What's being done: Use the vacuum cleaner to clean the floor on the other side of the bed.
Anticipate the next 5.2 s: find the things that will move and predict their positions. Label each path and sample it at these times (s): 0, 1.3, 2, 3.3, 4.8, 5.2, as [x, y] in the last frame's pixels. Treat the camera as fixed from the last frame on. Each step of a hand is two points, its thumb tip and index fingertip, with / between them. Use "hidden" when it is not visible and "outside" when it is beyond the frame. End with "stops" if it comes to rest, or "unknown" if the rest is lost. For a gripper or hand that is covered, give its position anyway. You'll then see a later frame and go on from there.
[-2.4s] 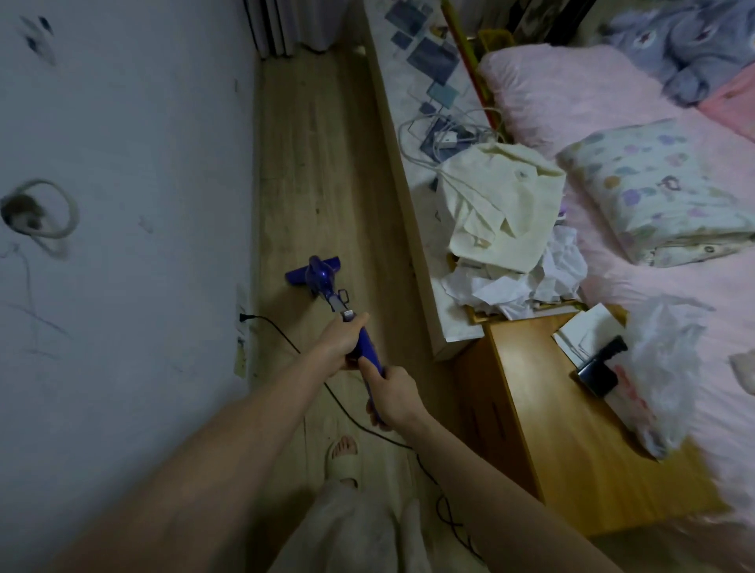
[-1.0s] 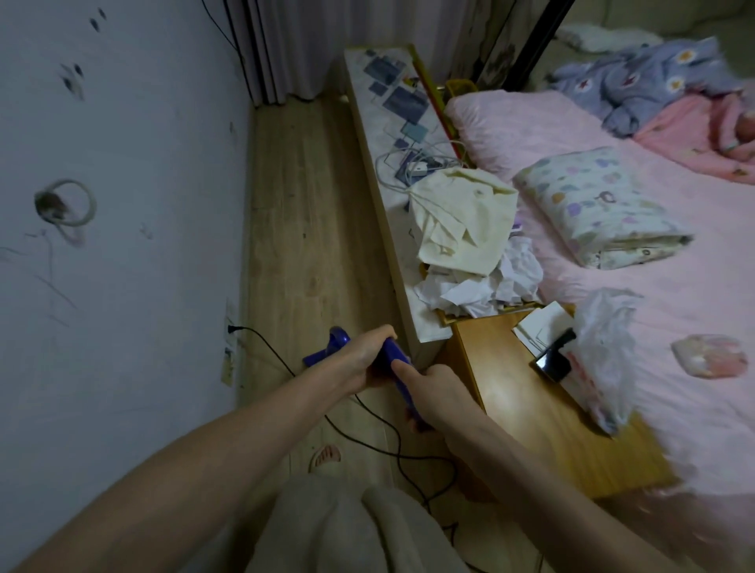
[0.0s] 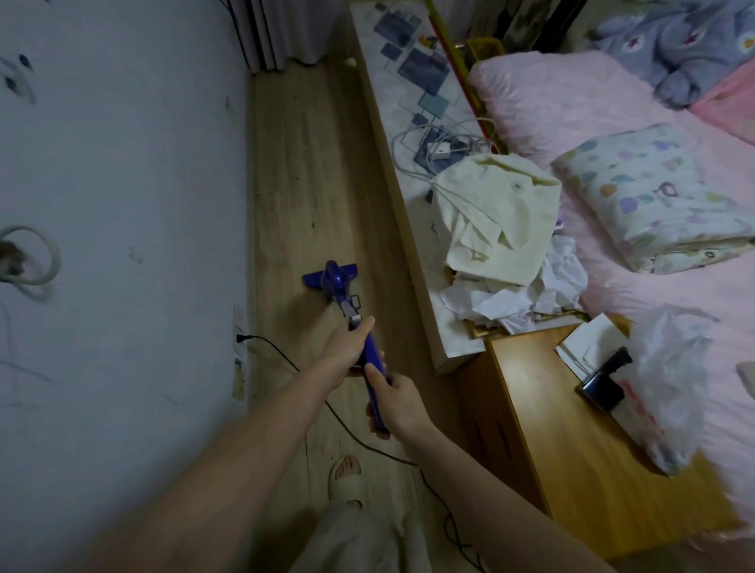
blue corded stick vacuum cleaner: [346, 302] [389, 380] [396, 420] [366, 297] [384, 322] [369, 246]
left hand: [373, 317]/[372, 331] [450, 368]/[432, 374] [405, 425]/[400, 448] [405, 320]/[403, 331] [408, 334]/[402, 356] [392, 262]/[387, 281]
right hand: [368, 365]/[364, 385] [456, 420]/[459, 456] [383, 490]/[367, 487] [396, 352]/[390, 376] [395, 378]/[378, 406] [375, 293]/[362, 311]

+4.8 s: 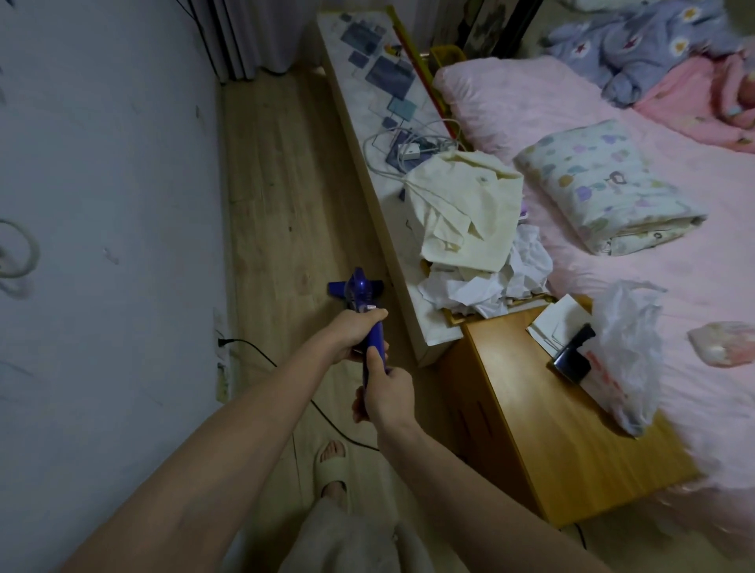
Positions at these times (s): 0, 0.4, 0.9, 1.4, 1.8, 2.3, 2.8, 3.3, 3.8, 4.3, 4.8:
blue corded stick vacuum cleaner: [361, 300] [344, 233] [345, 229] [368, 301] [402, 365] [396, 323] [363, 233] [342, 204] [379, 248] [356, 281] [284, 235]
left hand: [385, 311]/[381, 334] [366, 248]/[363, 267] [367, 251]/[365, 264] [397, 315]/[394, 333] [440, 371]/[437, 385] [441, 327]/[438, 341] [401, 250]/[397, 261] [372, 219]/[371, 230] [416, 251]/[409, 260] [401, 276]/[397, 287] [318, 246]/[321, 259]
right hand: [374, 348]/[359, 375] [351, 275]/[341, 293] [353, 272]/[343, 291] [388, 349]/[377, 376] [447, 413]/[446, 450] [452, 357]/[454, 392] [400, 264]/[401, 293] [370, 232]/[369, 259] [435, 259]/[439, 290] [424, 285]/[432, 315] [322, 260]/[321, 286]

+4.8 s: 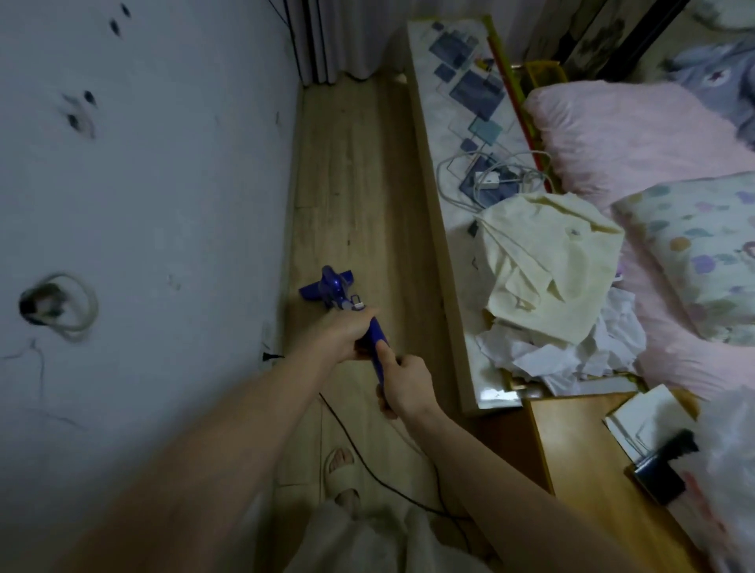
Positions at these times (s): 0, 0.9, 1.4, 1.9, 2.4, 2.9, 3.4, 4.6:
blue corded stick vacuum cleaner: [343, 300] [297, 235] [330, 293] [360, 320] [343, 240] [337, 202] [354, 238] [392, 301]
left hand: [378, 312]/[379, 325] [320, 248]/[327, 264] [379, 296]/[377, 306] [392, 328]/[394, 343] [372, 258]/[374, 268] [360, 218]/[364, 231] [394, 250]/[395, 265] [428, 313]/[426, 329]
right hand: [381, 341]/[376, 373] [315, 265]/[311, 291] [375, 315]/[368, 346] [385, 363]/[375, 392] [366, 277]/[358, 300] [355, 231]/[351, 255] [389, 261]/[388, 291] [429, 344]/[419, 377]

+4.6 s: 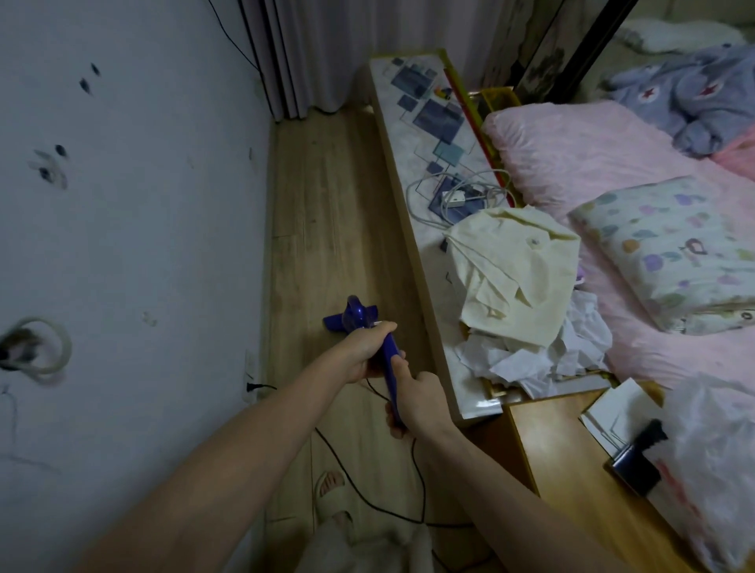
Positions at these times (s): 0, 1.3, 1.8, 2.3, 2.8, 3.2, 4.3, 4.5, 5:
blue corded stick vacuum cleaner: [361, 319] [328, 245] [347, 308] [359, 341] [345, 288] [340, 245] [383, 333] [376, 309] [361, 262]
left hand: [397, 328]/[398, 344] [358, 256]/[360, 270] [397, 308]/[397, 320] [388, 353]/[382, 364] [368, 306]/[369, 317] [363, 263]/[364, 276] [403, 325]/[400, 335] [409, 326]/[404, 336] [390, 283]/[388, 292]
right hand: [395, 356]/[387, 389] [353, 271]/[348, 295] [394, 325]/[391, 356] [372, 380]/[356, 403] [356, 329]/[342, 355] [351, 281]/[344, 301] [389, 342]/[379, 369] [400, 340]/[383, 371] [381, 298]/[370, 321]

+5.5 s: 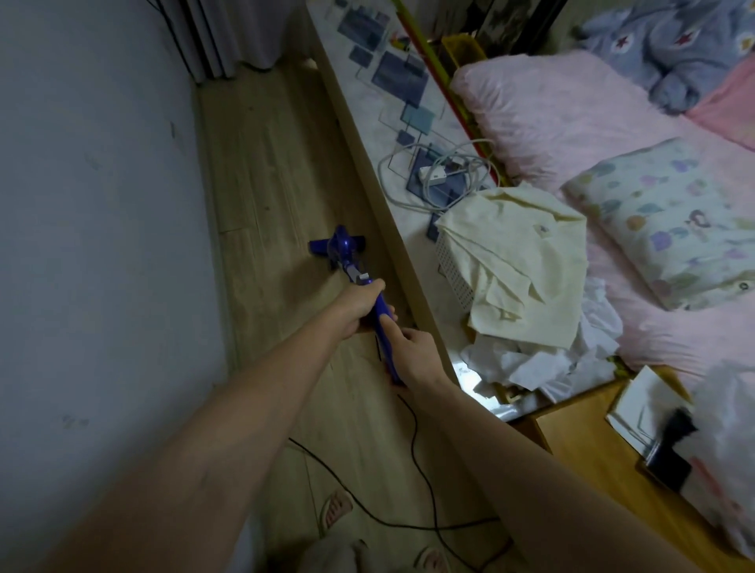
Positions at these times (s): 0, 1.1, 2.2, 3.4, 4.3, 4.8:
blue corded stick vacuum cleaner: [352, 269] [285, 200] [277, 158] [265, 135] [289, 181] [289, 207]
left hand: [383, 284]/[386, 297] [323, 211]/[329, 221] [313, 169]/[321, 179] [285, 148]/[296, 157] [342, 177]/[343, 190] [331, 213]/[334, 237]
right hand: [383, 313]/[379, 344] [325, 226]/[331, 253] [319, 173]/[330, 200] [293, 156]/[297, 183] [340, 167]/[348, 209] [324, 225]/[322, 261]

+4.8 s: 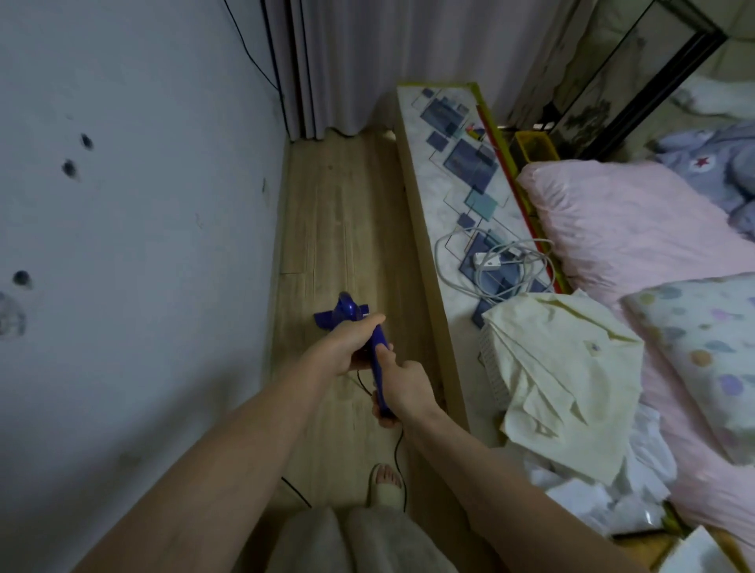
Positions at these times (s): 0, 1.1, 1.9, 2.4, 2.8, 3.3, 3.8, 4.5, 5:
blue corded stick vacuum cleaner: [353, 314] [345, 203] [341, 170] [377, 217] [367, 208] [349, 169] [344, 159] [408, 216] [393, 219]
left hand: [388, 320]/[385, 337] [363, 214]/[366, 226] [365, 186]/[366, 193] [387, 215]/[387, 230] [386, 221]/[389, 242] [365, 185]/[365, 197] [367, 177]/[368, 188] [417, 218]/[417, 231] [405, 216]/[402, 236]
right hand: [381, 344]/[374, 377] [364, 221]/[362, 241] [367, 183]/[367, 202] [388, 208]/[386, 226] [390, 221]/[386, 241] [364, 184]/[359, 205] [365, 175]/[364, 193] [419, 206]/[416, 226] [401, 216]/[397, 234]

